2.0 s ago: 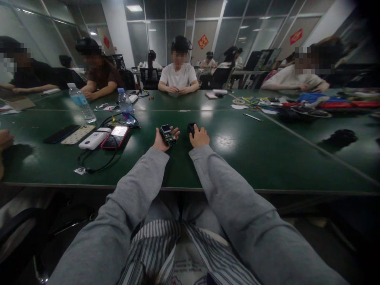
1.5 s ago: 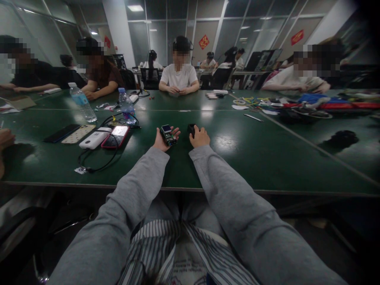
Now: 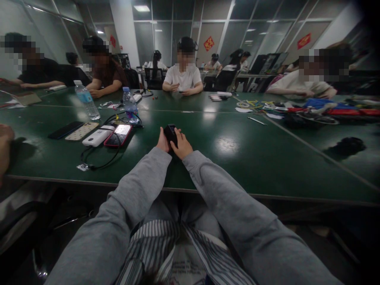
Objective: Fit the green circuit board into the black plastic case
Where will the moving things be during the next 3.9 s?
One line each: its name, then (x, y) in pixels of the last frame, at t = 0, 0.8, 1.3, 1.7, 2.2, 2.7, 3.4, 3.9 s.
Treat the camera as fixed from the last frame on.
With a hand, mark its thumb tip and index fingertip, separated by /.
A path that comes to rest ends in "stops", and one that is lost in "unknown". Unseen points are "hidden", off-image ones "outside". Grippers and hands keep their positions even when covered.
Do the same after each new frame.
black plastic case: (170, 135) (172, 135) (174, 132) (179, 130) (200, 126) (202, 131) (203, 130) (185, 125)
right hand: (171, 142)/(175, 129) (173, 140)/(177, 127) (175, 138)/(180, 123) (178, 134)/(184, 120) (199, 130)/(207, 120) (202, 136)/(208, 127) (203, 134)/(208, 127) (187, 130)/(192, 118)

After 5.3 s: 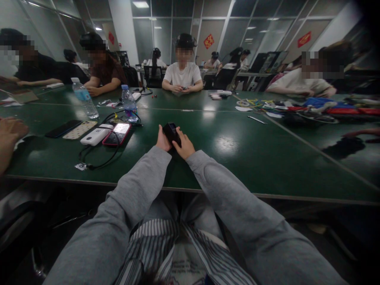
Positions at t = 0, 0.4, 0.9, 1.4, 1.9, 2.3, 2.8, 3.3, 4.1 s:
black plastic case: (172, 134) (173, 133) (185, 124) (204, 124) (203, 128) (202, 128) (203, 128) (203, 128) (175, 129)
right hand: (173, 141)/(176, 128) (174, 139)/(178, 126) (185, 130)/(191, 116) (203, 130)/(209, 122) (203, 134)/(208, 126) (202, 133)/(208, 124) (202, 133)/(207, 124) (202, 135)/(207, 125) (175, 136)/(178, 124)

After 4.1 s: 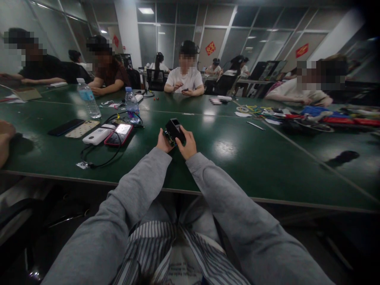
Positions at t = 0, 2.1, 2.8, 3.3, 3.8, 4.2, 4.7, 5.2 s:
green circuit board with small screen: (169, 138) (177, 132) (180, 134) (181, 133) (177, 134) (174, 135) stops
black plastic case: (176, 131) (183, 132) (179, 132) (179, 132) (177, 137) (173, 136) (197, 121) (205, 128)
right hand: (176, 139)/(179, 127) (180, 135)/(183, 134) (181, 134)/(182, 135) (179, 136)/(183, 134) (175, 148)/(179, 131) (173, 144)/(175, 131) (195, 130)/(203, 117) (204, 135)/(210, 126)

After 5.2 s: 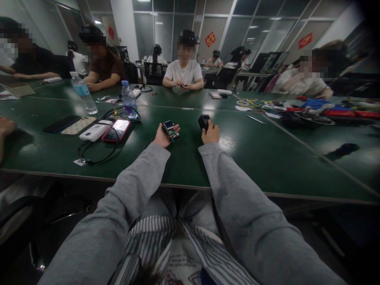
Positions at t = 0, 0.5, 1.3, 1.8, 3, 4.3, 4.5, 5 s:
black plastic case: (204, 123) (203, 127) (203, 126) (204, 124) (174, 128) (171, 130) stops
right hand: (204, 130)/(209, 120) (202, 131)/(208, 124) (203, 131)/(208, 124) (203, 129)/(209, 121) (175, 133)/(178, 122) (171, 138)/(173, 126) stops

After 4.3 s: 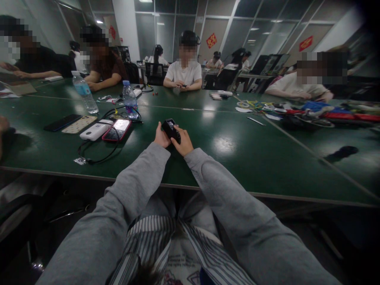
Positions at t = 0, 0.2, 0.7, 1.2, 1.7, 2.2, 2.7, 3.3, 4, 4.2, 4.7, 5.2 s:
black plastic case: (171, 131) (171, 131) (171, 131) (171, 131) (171, 131) (171, 131) (171, 131) (175, 128) (200, 127) (200, 128) (200, 128) (199, 123)
right hand: (172, 139)/(173, 126) (172, 139)/(173, 126) (172, 138)/(173, 126) (172, 139)/(173, 127) (172, 140)/(174, 127) (172, 140)/(174, 128) (172, 140)/(174, 128) (176, 134)/(179, 123) (201, 134)/(205, 125) (200, 134)/(204, 126) (200, 134)/(205, 125) (198, 130)/(204, 121)

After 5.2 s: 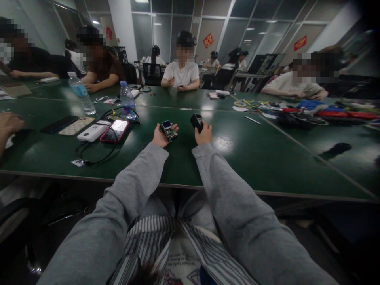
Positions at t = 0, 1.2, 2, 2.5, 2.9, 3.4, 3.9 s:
black plastic case: (197, 123) (169, 131) (170, 131) (169, 132) (170, 132) stops
right hand: (196, 129)/(202, 121) (171, 141)/(173, 129) (168, 140)/(174, 127) (168, 140)/(173, 127) (167, 141)/(173, 127) (170, 139)/(175, 126) (169, 140)/(176, 126)

